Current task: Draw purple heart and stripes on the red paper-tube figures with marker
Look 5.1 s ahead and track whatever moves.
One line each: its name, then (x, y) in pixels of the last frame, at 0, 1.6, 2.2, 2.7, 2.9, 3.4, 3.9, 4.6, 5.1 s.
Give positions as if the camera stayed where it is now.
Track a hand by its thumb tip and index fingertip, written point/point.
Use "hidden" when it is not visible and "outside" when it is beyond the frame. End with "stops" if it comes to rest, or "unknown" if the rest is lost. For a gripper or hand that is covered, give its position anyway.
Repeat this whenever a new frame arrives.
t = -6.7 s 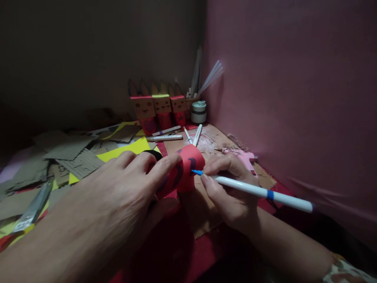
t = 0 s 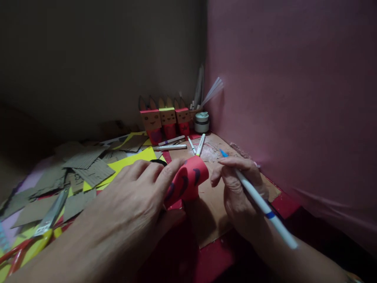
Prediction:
red paper-tube figure with box head: hidden (179, 182) (192, 159) (188, 162) (189, 161) (190, 162) stops
white marker with blue tip: (258, 200) (227, 190) (232, 180) (232, 194) (240, 195) (278, 190) (271, 180) (269, 178) (278, 240)
right hand: (221, 170)/(221, 165) (202, 182)/(203, 165) (208, 171)/(214, 157) (203, 186)/(208, 166) (208, 184)/(212, 168) (238, 167)/(234, 158) (228, 164)/(231, 160) (239, 157)/(240, 153) (247, 232)/(255, 234)

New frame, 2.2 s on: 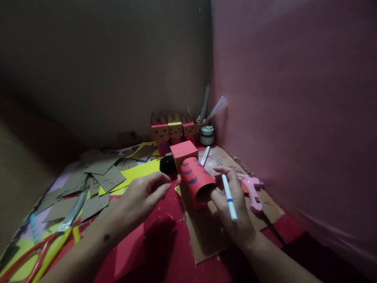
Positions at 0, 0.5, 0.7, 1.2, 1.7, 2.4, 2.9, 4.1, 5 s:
white marker with blue tip: (229, 197) (229, 211) (236, 213) (271, 213) (262, 203) (263, 198) (263, 260) (222, 247) (235, 254)
small white marker cap: hidden (149, 202) (149, 202) (149, 202) (149, 202) (149, 205) (150, 207) (181, 240) (197, 245)
left hand: (174, 185)/(172, 190) (211, 212)/(202, 184) (209, 206)/(199, 193) (211, 206)/(199, 198) (207, 210)/(196, 202) (182, 215)/(186, 190) (151, 206)/(147, 208) (187, 237)/(181, 245) (203, 247)/(194, 251)
right hand: (207, 186)/(213, 173) (202, 200)/(208, 181) (207, 199)/(211, 183) (234, 185)/(231, 176) (224, 182)/(226, 178) (236, 175)/(237, 172) (236, 249)/(240, 251) (203, 242)/(204, 243) (213, 245)/(215, 254)

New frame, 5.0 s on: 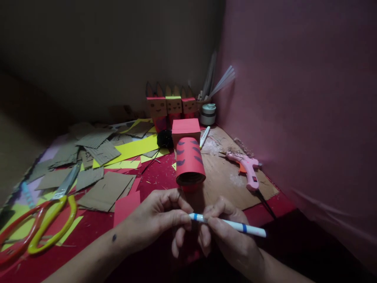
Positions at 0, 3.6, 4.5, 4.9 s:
white marker with blue tip: (230, 225) (212, 166) stops
small white marker cap: (193, 216) (211, 148) stops
black yarn ball: (165, 140) (165, 140) (115, 148) (110, 179)
left hand: (199, 218)/(190, 221) (152, 128)/(153, 124) (115, 148)/(106, 139) (104, 176)/(101, 166)
right hand: (209, 217)/(210, 224) (216, 187)/(209, 191) (208, 217)/(199, 227) (110, 248)/(126, 223)

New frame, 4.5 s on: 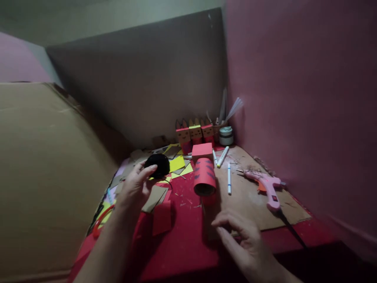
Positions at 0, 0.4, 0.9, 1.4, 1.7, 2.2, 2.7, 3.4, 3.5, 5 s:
black yarn ball: (157, 166) (155, 184) (152, 171) (167, 170) (168, 178) (163, 181) stops
left hand: (157, 166)/(153, 160) (152, 183)/(150, 177) (151, 162)/(155, 163) (165, 159)/(163, 159) (166, 162)/(163, 160) (181, 261)/(182, 276) (161, 219)/(162, 225) (169, 199)/(172, 199) (166, 193)/(169, 195) (144, 213)/(148, 217)
right hand: (220, 223)/(211, 228) (154, 226)/(162, 218) (177, 240)/(192, 242) (216, 242)/(227, 248) (203, 240)/(208, 245) (188, 232)/(191, 229) unknown

